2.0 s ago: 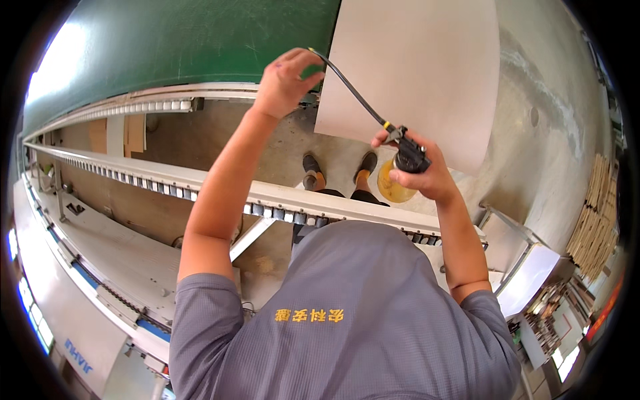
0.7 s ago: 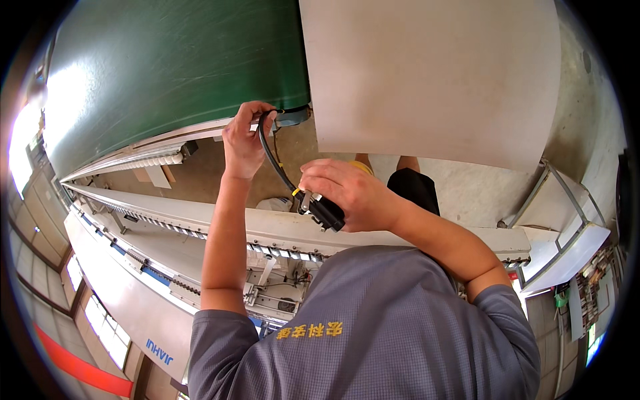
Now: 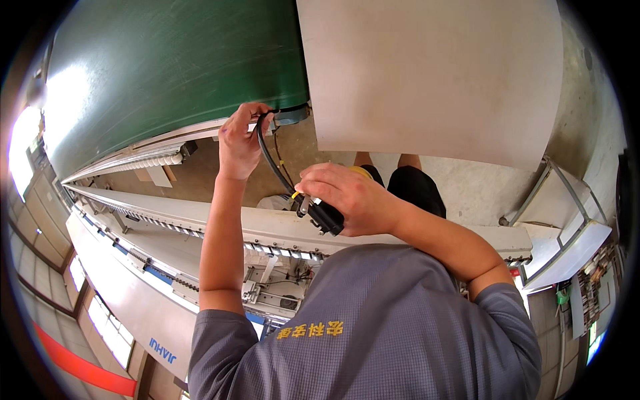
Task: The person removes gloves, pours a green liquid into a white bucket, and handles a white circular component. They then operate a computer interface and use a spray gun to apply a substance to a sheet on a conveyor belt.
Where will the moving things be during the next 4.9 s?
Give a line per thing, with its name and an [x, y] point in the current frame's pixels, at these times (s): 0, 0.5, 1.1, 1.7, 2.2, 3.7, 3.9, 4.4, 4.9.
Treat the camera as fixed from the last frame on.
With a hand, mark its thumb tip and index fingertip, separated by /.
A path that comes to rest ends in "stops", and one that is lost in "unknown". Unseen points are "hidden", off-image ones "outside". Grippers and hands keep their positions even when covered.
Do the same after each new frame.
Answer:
pump oil can with flexible black spout: [323, 214] [325, 213] [324, 214] [381, 252] [416, 228] [373, 221] [377, 205] [386, 182] [384, 177]
left hand: [270, 114]/[262, 110] [270, 114]/[262, 110] [271, 113]/[263, 109] [261, 157]/[262, 151] [282, 191]/[278, 183] [306, 161]/[310, 157] [292, 137]/[302, 144] [322, 112]/[320, 112] [325, 107]/[325, 105]
right hand: [320, 213]/[306, 191] [324, 216]/[311, 192] [321, 215]/[307, 190] [375, 250]/[354, 236] [410, 234]/[403, 197] [380, 219]/[359, 215] [377, 220]/[356, 216] [387, 198]/[367, 192] [384, 194]/[369, 186]

